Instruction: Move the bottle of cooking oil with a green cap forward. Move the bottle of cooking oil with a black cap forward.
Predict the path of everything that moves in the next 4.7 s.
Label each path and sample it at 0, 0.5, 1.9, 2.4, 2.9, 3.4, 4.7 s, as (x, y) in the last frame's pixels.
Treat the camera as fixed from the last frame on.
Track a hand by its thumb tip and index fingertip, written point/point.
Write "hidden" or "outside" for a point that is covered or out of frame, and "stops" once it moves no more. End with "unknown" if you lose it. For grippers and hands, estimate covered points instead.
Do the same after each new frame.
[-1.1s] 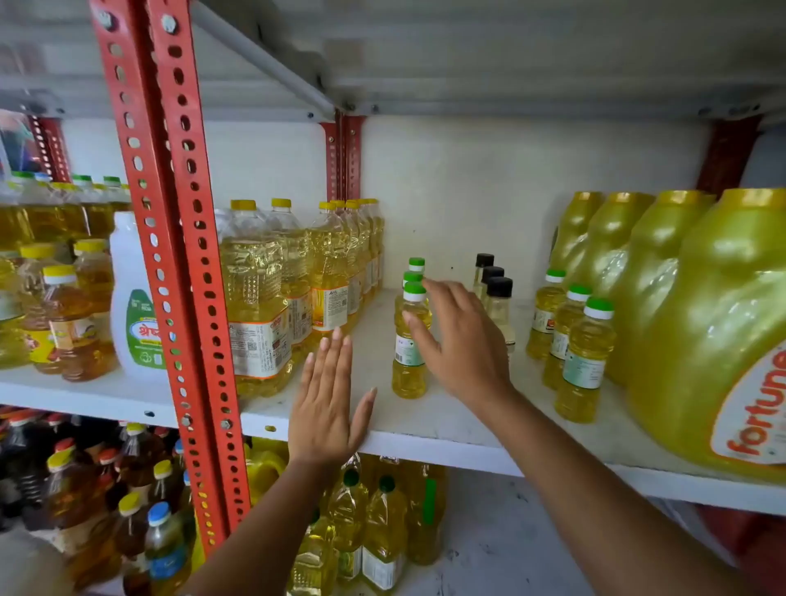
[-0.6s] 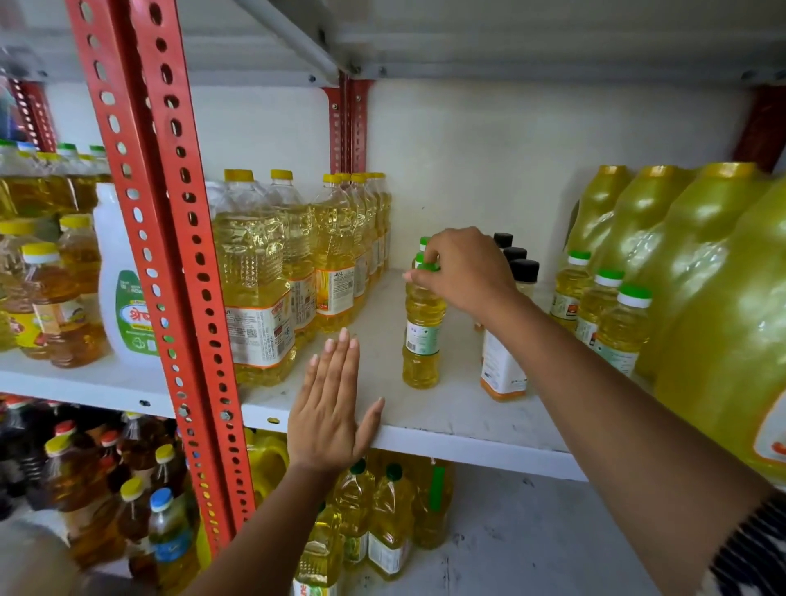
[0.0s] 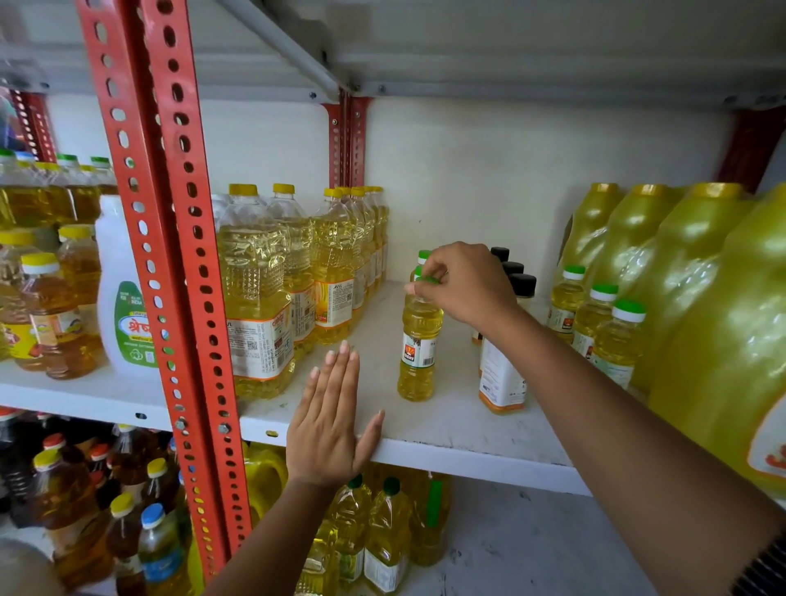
small green-capped oil bottle: (420, 340) (423, 337) (411, 369) stops
right hand: (404, 285)/(421, 276) (416, 283)/(425, 261) (413, 298)/(409, 300) (455, 280)/(458, 257) (507, 281)/(514, 277) (508, 272)/(512, 267) (508, 286)/(509, 271)

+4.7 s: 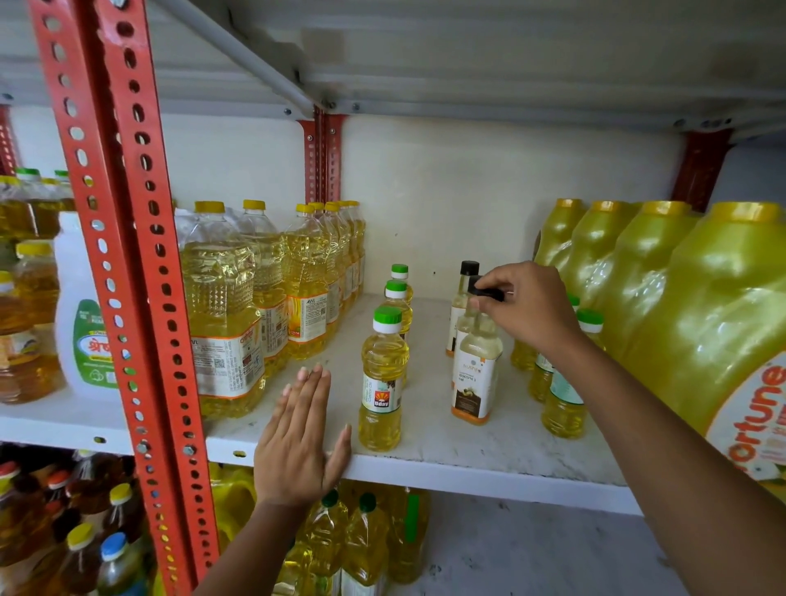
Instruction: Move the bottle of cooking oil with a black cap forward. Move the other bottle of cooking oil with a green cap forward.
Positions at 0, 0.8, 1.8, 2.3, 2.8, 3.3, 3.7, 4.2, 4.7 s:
black-capped oil bottle: (476, 359) (483, 364) (492, 391) stops
right hand: (474, 300)/(475, 285) (480, 303)/(484, 291) (487, 319)/(491, 307) (556, 298)/(578, 288) (573, 318)/(576, 305) (568, 312)/(574, 305) (573, 319)/(565, 296) (569, 323)/(576, 300) (568, 321)/(573, 301)

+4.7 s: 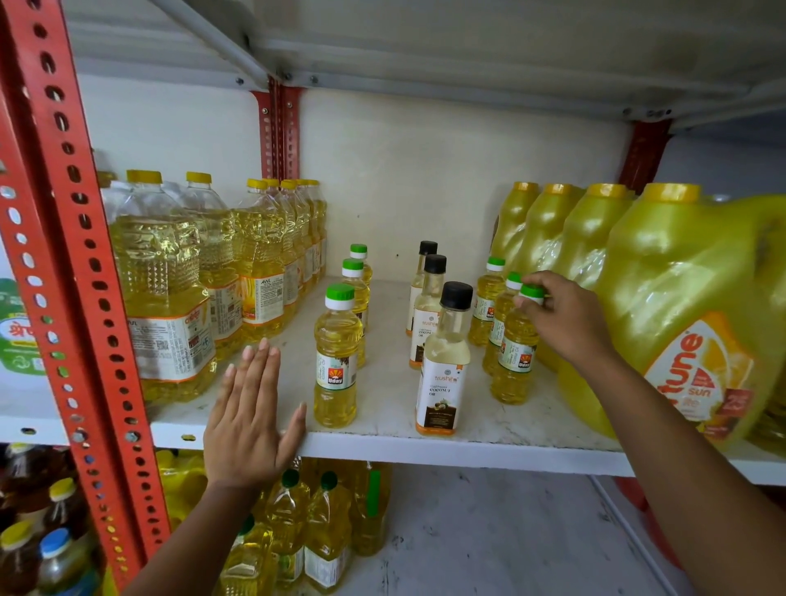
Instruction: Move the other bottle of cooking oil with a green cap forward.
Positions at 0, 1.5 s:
small green-capped oil bottle: (518, 347) (568, 383)
left hand: (301, 392)/(270, 343) (346, 418)/(309, 389)
right hand: (517, 297)/(521, 278) (524, 403)/(566, 367)

